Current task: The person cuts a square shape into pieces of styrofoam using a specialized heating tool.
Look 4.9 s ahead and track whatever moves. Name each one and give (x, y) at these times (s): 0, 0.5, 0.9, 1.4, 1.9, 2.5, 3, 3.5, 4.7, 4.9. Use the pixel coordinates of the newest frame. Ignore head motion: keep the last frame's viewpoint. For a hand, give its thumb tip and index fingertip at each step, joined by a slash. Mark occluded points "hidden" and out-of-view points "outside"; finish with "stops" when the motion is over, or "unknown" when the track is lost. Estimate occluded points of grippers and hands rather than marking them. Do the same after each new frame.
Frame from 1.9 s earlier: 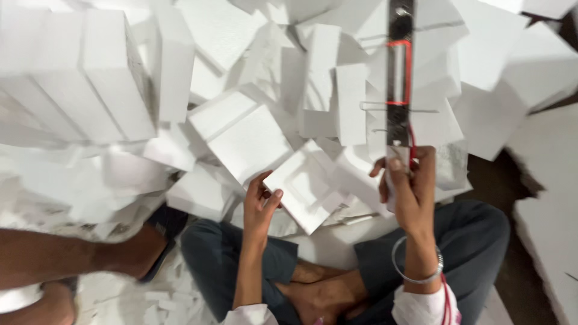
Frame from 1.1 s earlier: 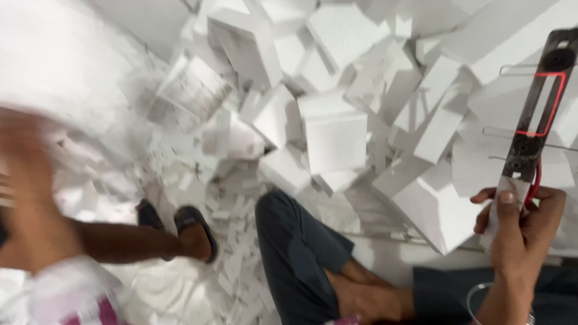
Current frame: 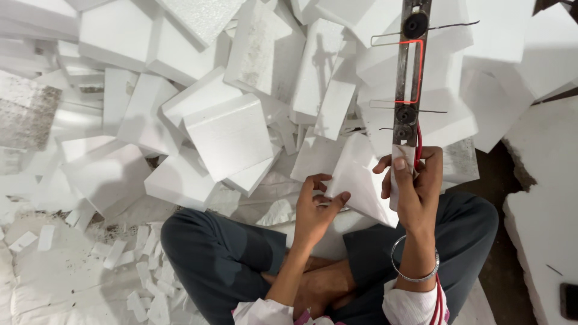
hot wire cutting tool: (408, 97) (458, 103) (457, 97) (465, 99) (435, 96) (441, 96) (439, 97) (417, 126) (368, 173) (363, 172)
flat smudged foam slab: (361, 179) (331, 163) (321, 168) (352, 150) (352, 150) (352, 150) (352, 150) hidden hidden hidden
speckled square foam block: hidden hidden hidden hidden (326, 107) (284, 183) (274, 143) (331, 158) stops
left hand: (349, 196)/(332, 179) (317, 93)/(301, 84) (298, 200)/(281, 181) (383, 162)/(376, 149) (318, 136)/(286, 101) (282, 211)/(251, 185) (267, 181)/(227, 171) (310, 166)/(288, 141) (334, 194)/(311, 166) (328, 195)/(309, 165)
right hand: (400, 157)/(407, 156) (433, 168)/(442, 166) (430, 161)/(441, 157) (434, 166)/(444, 165) (423, 156)/(430, 155) (427, 151)/(432, 150) (425, 152)/(432, 154) (413, 180)/(420, 183) (368, 218)/(378, 209) (363, 218)/(373, 205)

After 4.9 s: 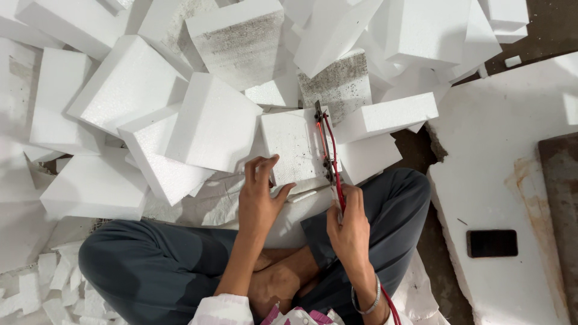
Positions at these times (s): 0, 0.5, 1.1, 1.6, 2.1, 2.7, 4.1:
hot wire cutting tool: (327, 158) (303, 161) (344, 157) (363, 150) (363, 151) (330, 151) (292, 173)
speckled square foam block: (294, 147) (299, 145) (302, 147) (311, 138) (299, 140) (290, 149) (295, 148)
left hand: (296, 185)/(273, 157) (291, 186)/(277, 157) (275, 176)/(272, 152) (286, 158)/(283, 140) (302, 188)/(300, 172) (287, 199)/(290, 177) (288, 198)/(273, 175)
right hand: (333, 202)/(341, 188) (311, 210)/(319, 198) (346, 217)/(349, 202) (364, 202)/(367, 189) (368, 200)/(371, 190) (346, 195)/(352, 185) (315, 217)/(319, 202)

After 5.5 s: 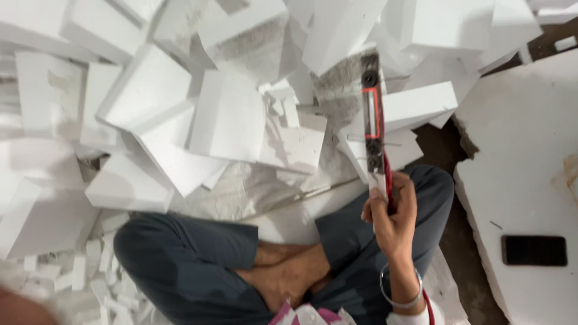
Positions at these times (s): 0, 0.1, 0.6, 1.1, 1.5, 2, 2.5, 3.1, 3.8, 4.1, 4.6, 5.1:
hot wire cutting tool: (374, 135) (370, 140) (365, 140) (335, 146) (326, 149) (318, 151) (303, 156) (286, 163) (377, 135) (361, 147) (345, 159) (333, 150)
white square foam block: (228, 117) (228, 117) (263, 133) (291, 143) (287, 145) (286, 145) (291, 143) (293, 143) (279, 141) (292, 149) (298, 141) (293, 143)
left hand: (103, 219)/(37, 189) (153, 192)/(89, 163) (256, 168)/(223, 156) (300, 183)/(274, 152) (298, 182)/(272, 153) (295, 184)/(270, 152) (282, 188)/(262, 148) (285, 187)/(261, 150) (261, 176)/(250, 155) (307, 184)/(273, 168) (301, 183)/(280, 149) (301, 180)/(276, 148)
right hand: (377, 190)/(380, 177) (373, 193)/(376, 182) (366, 195)/(370, 182) (346, 197)/(351, 186) (339, 197)/(346, 189) (330, 193)/(337, 180) (316, 203)/(323, 188) (302, 213)/(308, 197) (375, 188)/(380, 178) (368, 201)/(370, 191) (358, 211)/(360, 201) (346, 197)/(352, 190)

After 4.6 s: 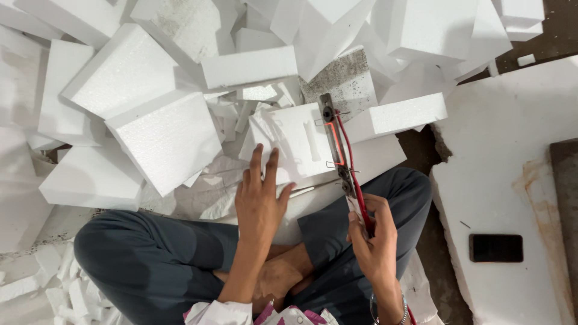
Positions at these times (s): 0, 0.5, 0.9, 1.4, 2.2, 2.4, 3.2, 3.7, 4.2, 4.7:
hot wire cutting tool: (340, 161) (328, 152) (327, 154) (330, 154) (320, 157) (308, 159) (302, 171) (366, 148) (382, 123) (375, 150)
foam block with dirty face: (250, 69) (250, 69) (250, 69) (262, 86) (252, 92) (250, 94) (248, 94) (262, 99) stops
left hand: (294, 185)/(274, 151) (294, 183)/(270, 150) (300, 185)/(269, 141) (285, 142)/(259, 97) (275, 178)/(248, 111) (265, 176)/(249, 109) (269, 175)/(252, 116) (276, 177)/(228, 138) (122, 221)/(69, 201) (249, 161)/(251, 131)
right hand: (353, 213)/(355, 204) (341, 199)/(347, 192) (337, 201)/(345, 190) (339, 203)/(346, 192) (331, 202)/(337, 187) (321, 205)/(328, 193) (313, 223)/(318, 211) (361, 202)/(365, 191) (373, 170)/(377, 163) (371, 203)/(373, 193)

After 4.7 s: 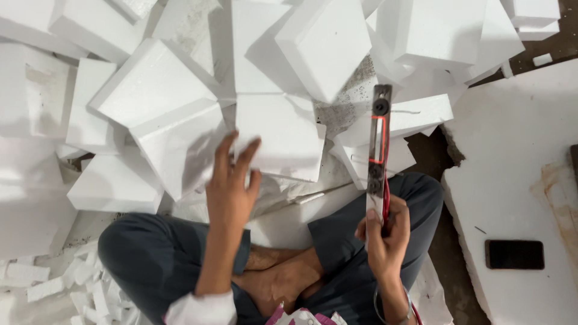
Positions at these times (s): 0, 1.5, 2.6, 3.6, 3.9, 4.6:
hot wire cutting tool: (377, 158) (324, 161) (302, 168) (314, 157) (311, 160) (280, 177)
foam block with dirty face: (276, 134) (289, 151) (298, 152) (277, 155) (281, 157) (284, 156)
left hand: (255, 169)/(257, 141) (296, 188)/(281, 163) (288, 188)/(272, 159) (279, 197)/(278, 166) (281, 201)/(256, 163) (282, 201)/(261, 172)
right hand: (374, 209)/(376, 200) (329, 205)/(338, 192) (311, 220)/(315, 207) (329, 204)/(335, 193) (326, 203)/(332, 191) (299, 220)/(305, 208)

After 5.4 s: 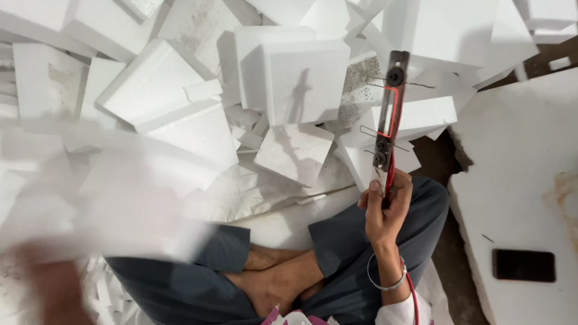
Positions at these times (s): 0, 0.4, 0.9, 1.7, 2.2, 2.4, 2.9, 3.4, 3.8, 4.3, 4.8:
hot wire cutting tool: (387, 134) (387, 143) (388, 144) (365, 155) (363, 159) (355, 160) (349, 162) (331, 163) (305, 165) (328, 161) (362, 143)
white square foam block: (306, 81) (306, 81) (322, 101) (305, 149) (315, 153) (314, 150) (299, 149) (291, 152) (291, 152) (292, 150) (310, 153)
left hand: (188, 224)/(183, 195) (260, 124)/(221, 94) (297, 138)/(268, 108) (306, 184)/(292, 149) (309, 191)/(297, 160) (312, 188)/(295, 157) (311, 187)/(292, 156) (300, 188)/(282, 156) (300, 188)/(282, 156) (295, 185)/(277, 154) (299, 162)/(310, 138)
right hand: (375, 181)/(382, 174) (374, 187)/(382, 181) (373, 186)/(382, 184) (367, 205)/(372, 195) (368, 211)/(372, 201) (364, 210)/(368, 201) (354, 212)/(359, 202) (335, 207)/(344, 198) (312, 212)/(321, 205) (331, 216)/(338, 203) (357, 187)/(365, 185)

